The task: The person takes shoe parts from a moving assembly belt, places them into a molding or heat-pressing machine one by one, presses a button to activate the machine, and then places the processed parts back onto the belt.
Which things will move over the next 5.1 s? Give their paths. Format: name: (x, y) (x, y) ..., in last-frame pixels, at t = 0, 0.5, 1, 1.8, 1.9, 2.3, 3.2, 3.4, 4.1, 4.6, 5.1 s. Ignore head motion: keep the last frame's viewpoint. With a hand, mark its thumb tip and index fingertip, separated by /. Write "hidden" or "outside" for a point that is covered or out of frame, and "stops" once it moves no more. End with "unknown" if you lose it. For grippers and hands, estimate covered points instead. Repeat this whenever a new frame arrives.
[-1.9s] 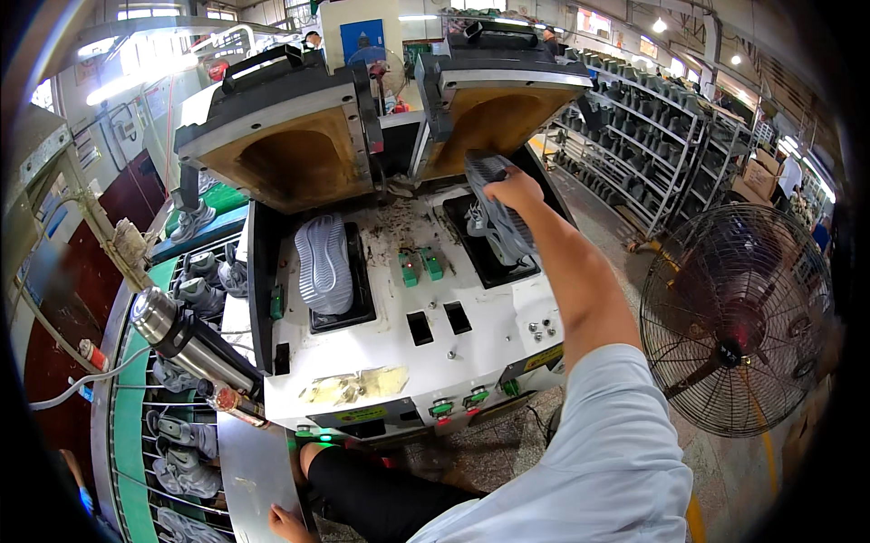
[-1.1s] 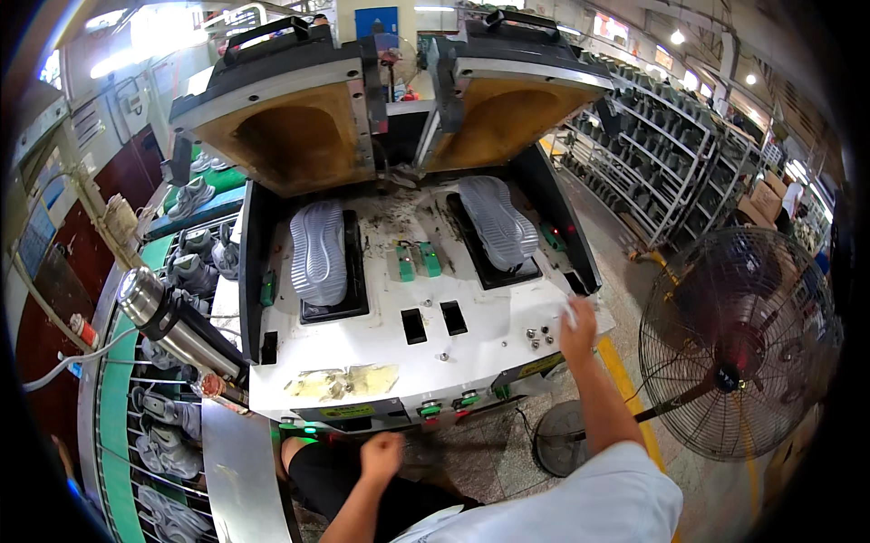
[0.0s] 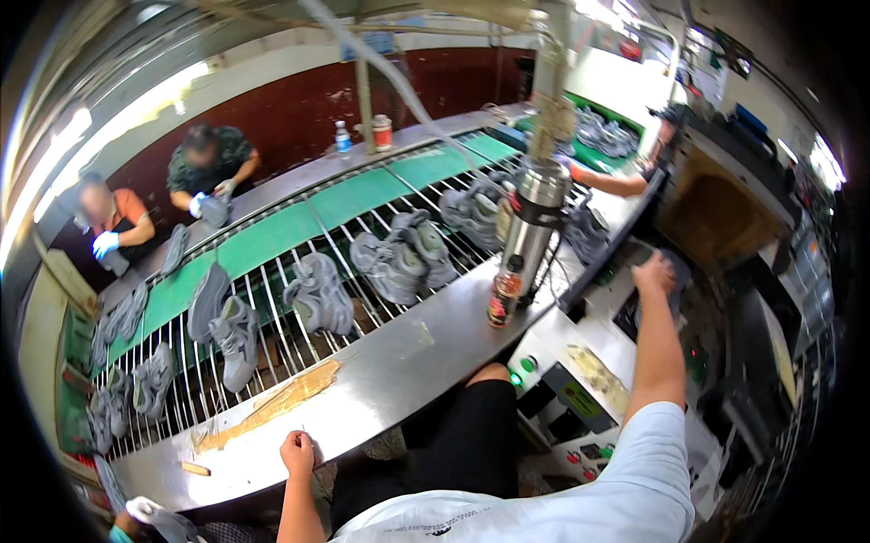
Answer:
gray sneaker: (669, 278) (666, 276) (612, 329) (281, 365) (283, 343) (292, 315) stops
gray sneaker: (208, 300) (208, 300) (208, 300) (208, 300) (208, 300) (208, 300) (185, 334) (182, 387) (405, 476) (670, 320) (662, 298)
left hand: (305, 435)/(306, 437) (305, 432)/(306, 433) (387, 441)/(385, 426) (301, 380)/(267, 366) (301, 357)/(266, 342) (282, 343)/(262, 330) (180, 350)/(187, 355) (179, 415)/(188, 414) (316, 484)/(334, 474) (353, 386)/(354, 395) (352, 406)/(354, 413)
right hand: (640, 270)/(660, 257) (658, 282)/(695, 274) (604, 382)/(619, 353) (455, 430)/(452, 429) (478, 435)/(474, 439) (492, 425)/(490, 437) (489, 429)/(491, 440) (455, 441)/(450, 432) (428, 499)/(366, 460) (684, 333)/(710, 313) (663, 283)/(688, 282)

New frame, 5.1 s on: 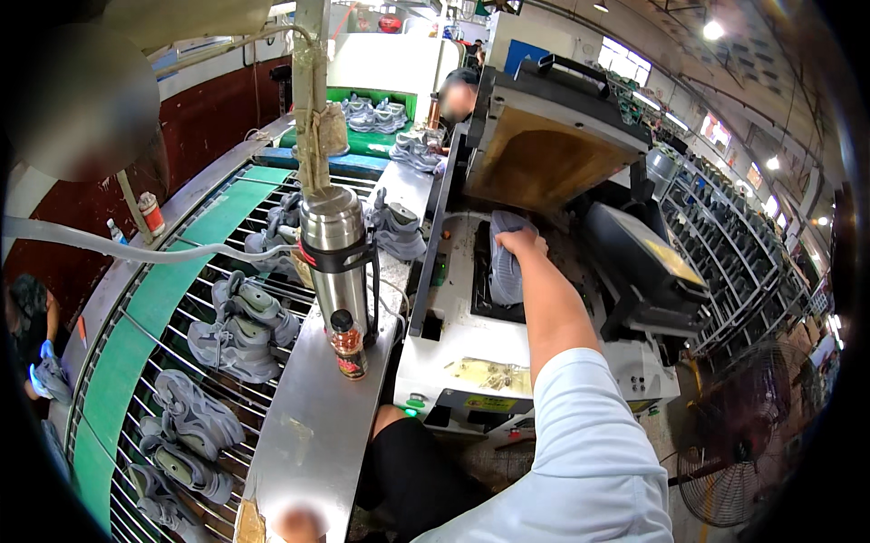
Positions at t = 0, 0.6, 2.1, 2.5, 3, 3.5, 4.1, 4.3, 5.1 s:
gray sneaker: hidden (642, 297) (656, 328) (411, 460) outside (178, 531) (167, 520) stops
gray sneaker: hidden hidden (128, 425) (128, 425) (128, 425) (128, 425) (128, 425) (131, 422) (178, 501)
left hand: (298, 510)/(306, 513) (329, 481)/(315, 472) (389, 499)/(379, 488) (380, 534)/(358, 493) outside (185, 542)/outside (161, 457)/(145, 466) (131, 426)/(134, 443) (185, 540)/(187, 510)
right hand: (504, 244)/(528, 230) (543, 344)/(552, 324) (644, 348)/(653, 339) (459, 481)/(430, 444) outside/(324, 538) (389, 442)/(390, 415) (385, 434)/(390, 416) (389, 432)/(392, 418) (380, 440)/(381, 437)

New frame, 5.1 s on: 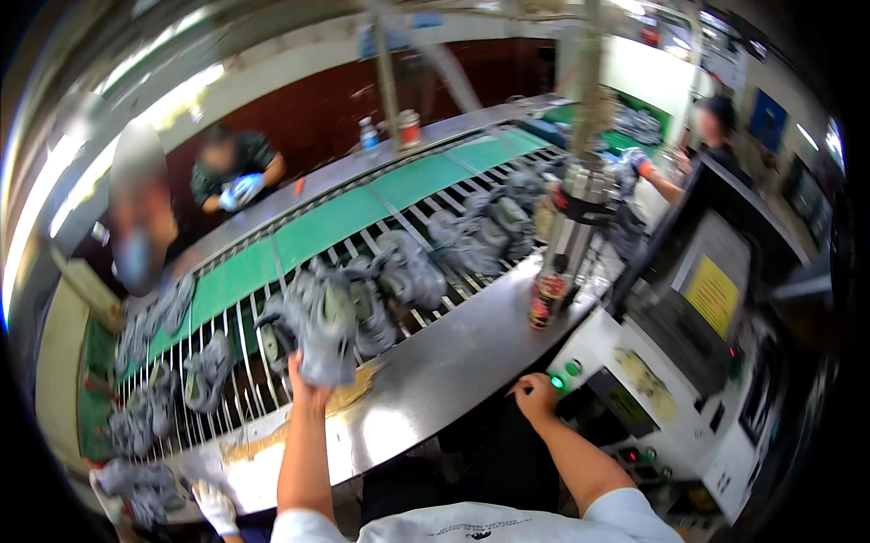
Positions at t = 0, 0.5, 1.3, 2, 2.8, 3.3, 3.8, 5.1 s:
gray sneaker: hidden hidden hidden hidden hidden (699, 287) (721, 286) (335, 415)
gray sneaker: (324, 323) (590, 396) (791, 366) (776, 372) (774, 382) hidden hidden hidden
left hand: (294, 352)/(320, 337) (539, 450)/(569, 432) (444, 371)/(445, 361) (531, 386)/(531, 393) (570, 410)/(572, 414) (404, 403)/(398, 402) (415, 404)/(412, 403) (349, 453)/(321, 438)
right hand: (521, 385)/(524, 382) (598, 429)/(592, 383) (791, 357)/(807, 353) (767, 382)/(780, 390) (636, 475)/(638, 482) (695, 267)/(720, 265) (699, 311)/(735, 310) (467, 413)/(465, 402)

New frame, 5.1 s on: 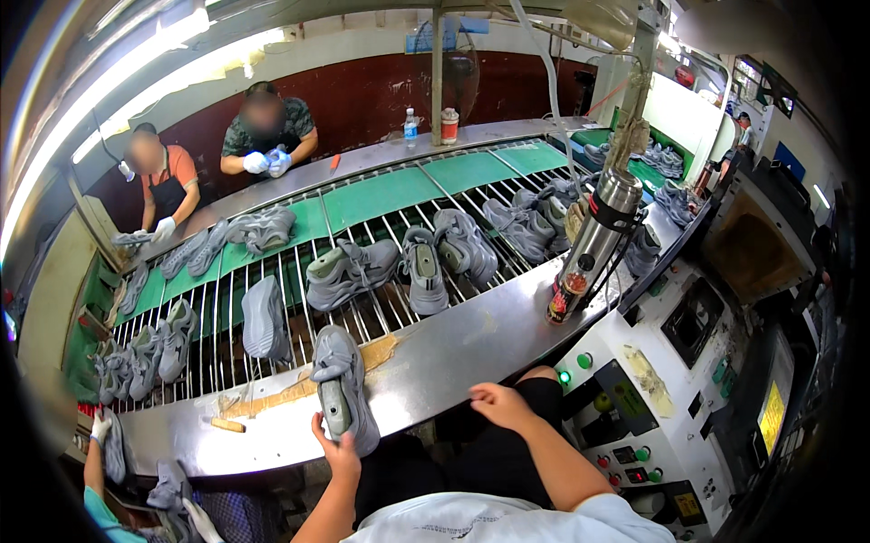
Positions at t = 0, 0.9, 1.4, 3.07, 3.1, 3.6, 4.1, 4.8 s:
gray sneaker: (351, 271) (365, 267) (361, 276) (372, 271) stops
gray sneaker: (344, 388) (328, 295) stops
gray sneaker: (265, 319) (265, 319) (265, 319) (265, 319) (265, 319) (264, 320) (288, 411) (690, 379)
left hand: (349, 431)/(319, 413) (354, 274)/(328, 260) (357, 284)/(348, 292) (316, 327)/(294, 303) (314, 327)/(292, 303) (268, 326)/(244, 312) (253, 426)/(250, 390) (522, 420)/(523, 423)
right hand: (474, 405)/(473, 393) (532, 393)/(535, 394) (535, 392)/(537, 395) (525, 396)/(528, 398) (526, 397)/(529, 399) (513, 396)/(517, 398) (509, 401)/(510, 400) (701, 407)/(689, 371)

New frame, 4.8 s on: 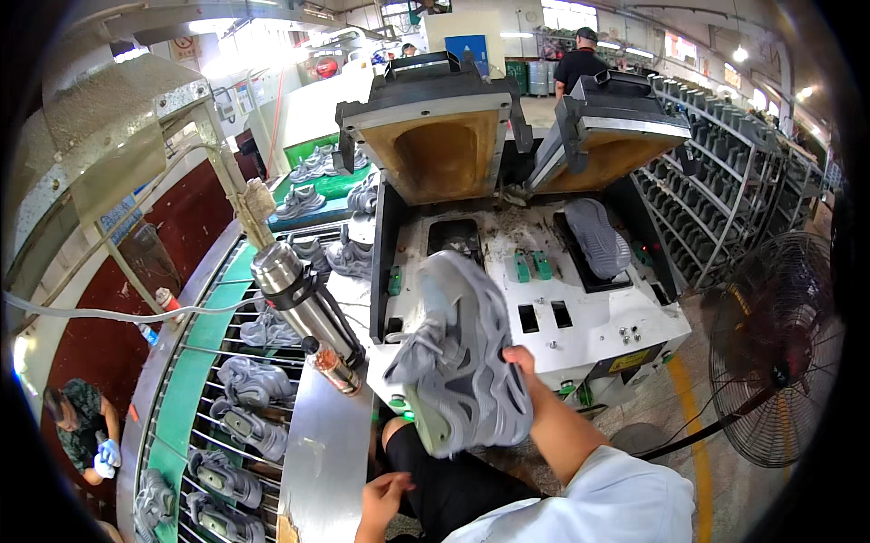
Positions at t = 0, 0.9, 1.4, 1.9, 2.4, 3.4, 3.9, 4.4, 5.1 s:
gray sneaker: (597, 238) (597, 238) (597, 238) (597, 237) (616, 212) outside outside outside outside
gray sneaker: (462, 353) (459, 253) (455, 250) (455, 250) hidden hidden hidden hidden hidden
left hand: (402, 478)/(408, 477) (345, 515)/(351, 519) (353, 487)/(338, 482) (386, 437)/(391, 427) (362, 502)/(369, 490) outside outside (184, 535)/(183, 534) (173, 510)/(179, 520)
right hand: (504, 352)/(466, 335) (440, 242)/(467, 220) (492, 291)/(499, 264) (589, 247)/(613, 222) (606, 250)/(643, 232) outside (414, 513)/(412, 509) (340, 482)/(339, 479) (346, 490)/(346, 489)

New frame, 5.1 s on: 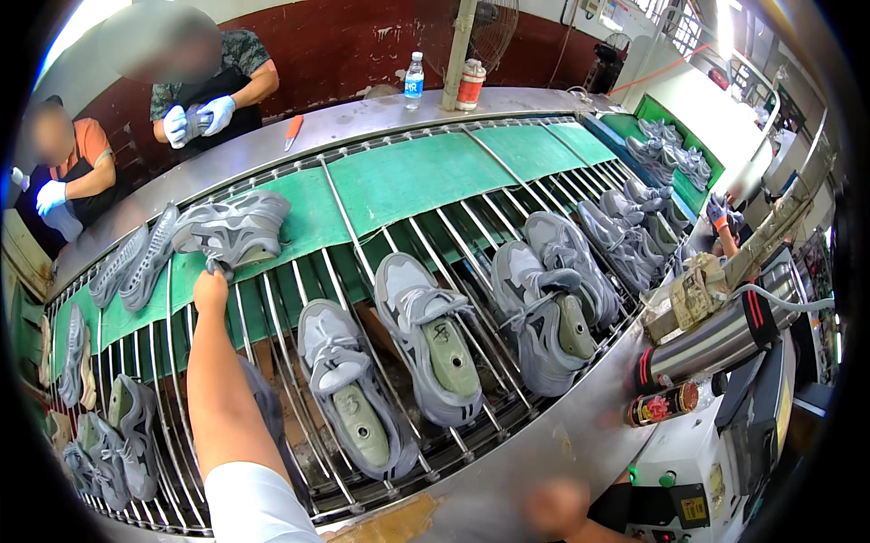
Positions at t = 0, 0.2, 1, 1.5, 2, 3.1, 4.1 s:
gray sneaker: (234, 228) (231, 230) hidden hidden hidden (768, 479) hidden
left hand: (222, 264)/(214, 276) (200, 238)/(203, 254) unknown
right hand: (537, 500)/(542, 501) (543, 494)/(544, 497) outside unknown

